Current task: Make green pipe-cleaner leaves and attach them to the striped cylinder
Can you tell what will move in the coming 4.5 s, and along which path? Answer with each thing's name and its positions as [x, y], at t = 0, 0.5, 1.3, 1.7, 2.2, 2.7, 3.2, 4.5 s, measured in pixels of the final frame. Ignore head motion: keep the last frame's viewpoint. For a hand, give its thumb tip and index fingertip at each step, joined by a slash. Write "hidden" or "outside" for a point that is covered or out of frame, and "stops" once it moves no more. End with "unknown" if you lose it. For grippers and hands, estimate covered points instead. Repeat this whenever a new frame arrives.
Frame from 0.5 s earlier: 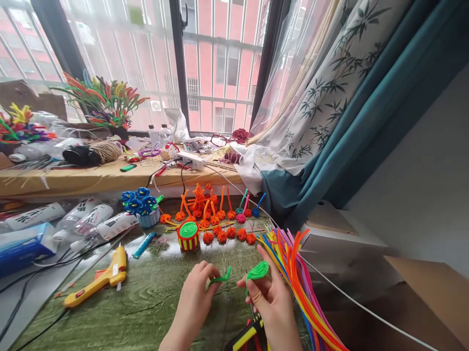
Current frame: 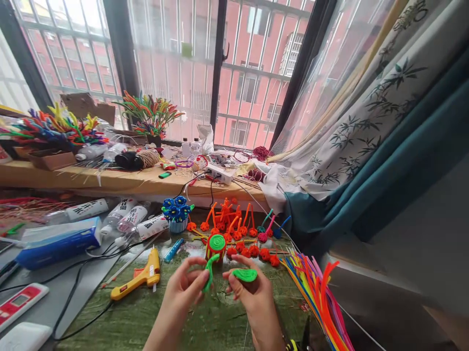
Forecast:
green pipe-cleaner leaf: [245, 275] [232, 236] [227, 239] [225, 243] [225, 241] [232, 236] [232, 227] [227, 239]
green pipe-cleaner leaf: [210, 270] [206, 234] [206, 233] [209, 234] [209, 237] [206, 235] [197, 228] [207, 236]
left hand: [210, 268]/[209, 267] [208, 232]/[209, 230] [213, 230]/[214, 232] [217, 233]/[217, 236] [218, 236]/[216, 239] [215, 230]/[215, 235] [204, 222]/[203, 227] [218, 233]/[216, 237]
right hand: [229, 273]/[231, 262] [221, 233]/[222, 231] [219, 242]/[217, 235] [218, 244]/[215, 237] [220, 240]/[217, 239] [223, 234]/[224, 234] [227, 224]/[227, 225] [221, 239]/[220, 236]

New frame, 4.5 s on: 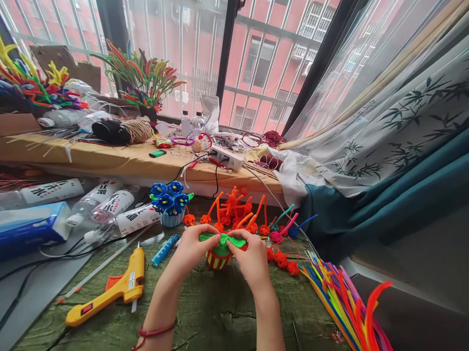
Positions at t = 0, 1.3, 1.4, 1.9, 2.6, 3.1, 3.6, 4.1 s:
left hand: [224, 234]/[221, 238] [225, 238]/[223, 240] [224, 239]/[222, 239] [223, 239]/[223, 238] [221, 236]/[222, 233] [224, 239]/[226, 234] [226, 236]/[228, 232] [220, 227]/[220, 224]
right hand: [228, 242]/[226, 237] [227, 244]/[228, 229] [226, 245]/[227, 230] [225, 245]/[228, 231] [226, 248]/[226, 237] [224, 251]/[224, 235] [229, 250]/[225, 232] [223, 247]/[217, 229]

